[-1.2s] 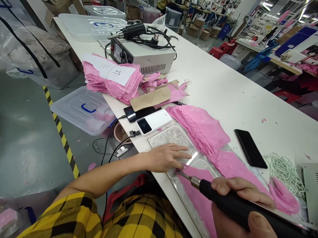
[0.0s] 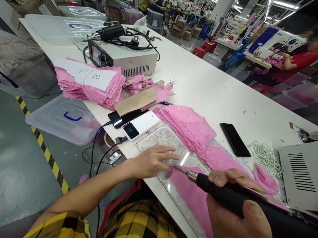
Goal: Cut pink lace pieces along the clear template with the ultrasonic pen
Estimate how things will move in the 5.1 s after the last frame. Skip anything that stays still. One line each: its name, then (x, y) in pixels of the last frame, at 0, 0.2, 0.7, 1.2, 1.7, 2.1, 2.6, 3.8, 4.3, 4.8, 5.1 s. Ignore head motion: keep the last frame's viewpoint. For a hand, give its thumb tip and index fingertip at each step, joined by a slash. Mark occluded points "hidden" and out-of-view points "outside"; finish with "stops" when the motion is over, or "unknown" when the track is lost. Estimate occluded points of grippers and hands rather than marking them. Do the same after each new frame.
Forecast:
black ultrasonic cutting pen: (242, 200) (237, 200) (243, 200) (312, 232) (296, 219) (295, 218) (285, 214) (296, 225) outside outside outside
left hand: (160, 162)/(168, 172) (160, 164)/(168, 173) (161, 164)/(170, 172) (168, 172)/(180, 176) (167, 171)/(180, 175) (167, 171)/(179, 175) (166, 173)/(178, 176) (163, 168)/(177, 174) (166, 171)/(183, 176) stops
right hand: (244, 200)/(233, 183) (243, 201)/(232, 184) (252, 202)/(241, 187) (298, 216)/(288, 200) (282, 203)/(276, 192) (280, 202)/(277, 194) (267, 198)/(263, 189) (303, 227)/(298, 214) (308, 227)/(301, 215) (303, 222)/(297, 213) (317, 229)/(311, 219)

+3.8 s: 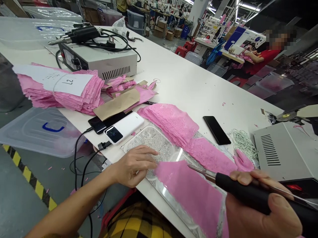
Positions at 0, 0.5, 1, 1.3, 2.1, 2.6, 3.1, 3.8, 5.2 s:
black ultrasonic cutting pen: (261, 198) (288, 214) (285, 212) (296, 217) outside outside outside outside outside
left hand: (148, 168)/(161, 172) (152, 170)/(168, 172) (152, 169)/(168, 171) (151, 169)/(169, 170) (151, 167)/(167, 170) (150, 168)/(166, 169) (149, 167)/(167, 170) (151, 169)/(168, 170) (164, 181)/(187, 187)
right hand: (266, 199)/(262, 188) (270, 199)/(265, 189) (267, 195)/(263, 188) (277, 199)/(272, 191) (295, 216)/(288, 211) outside outside outside outside

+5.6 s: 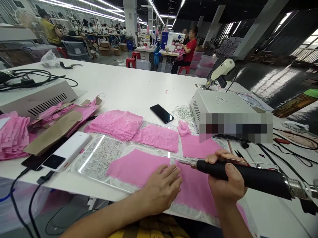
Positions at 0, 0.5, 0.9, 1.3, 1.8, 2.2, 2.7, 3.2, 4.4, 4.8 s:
black ultrasonic cutting pen: (238, 175) (232, 171) (230, 170) (238, 175) (234, 176) (239, 178) (236, 180) (272, 190) (292, 200) (288, 200)
left hand: (180, 189)/(183, 179) (182, 189)/(183, 176) (182, 188)/(183, 177) (182, 201)/(183, 191) (181, 209)/(180, 198) (179, 211)/(181, 199) (179, 209)/(181, 200) (179, 187)/(181, 174) (177, 184)/(181, 172) (176, 184)/(181, 172)
right hand: (227, 166)/(223, 159) (220, 162)/(217, 156) (218, 161)/(216, 156) (226, 167)/(222, 161) (221, 169)/(218, 164) (228, 172)/(221, 166) (223, 175)/(216, 170) (260, 182)/(255, 174) (274, 189)/(270, 182) (271, 188)/(268, 184)

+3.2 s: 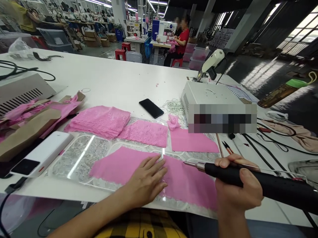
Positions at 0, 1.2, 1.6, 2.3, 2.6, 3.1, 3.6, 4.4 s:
black ultrasonic cutting pen: (251, 180) (268, 188) (265, 187) (289, 198) (287, 194) (317, 222) (308, 214) outside
right hand: (241, 173)/(237, 165) (253, 178)/(250, 172) (251, 177)/(249, 173) (271, 187)/(269, 180) (271, 183)/(268, 179) (299, 208)/(291, 199) (287, 197)/(281, 191) (311, 218)/(303, 210)

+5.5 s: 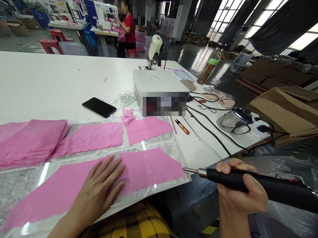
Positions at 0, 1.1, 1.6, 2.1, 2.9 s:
pink lace piece: (148, 169) (151, 165) (144, 175) (75, 198) (74, 196)
left hand: (121, 183)/(126, 165) (185, 186)/(180, 185) (168, 157)/(167, 159) (4, 205)/(10, 200) (3, 220)/(15, 208)

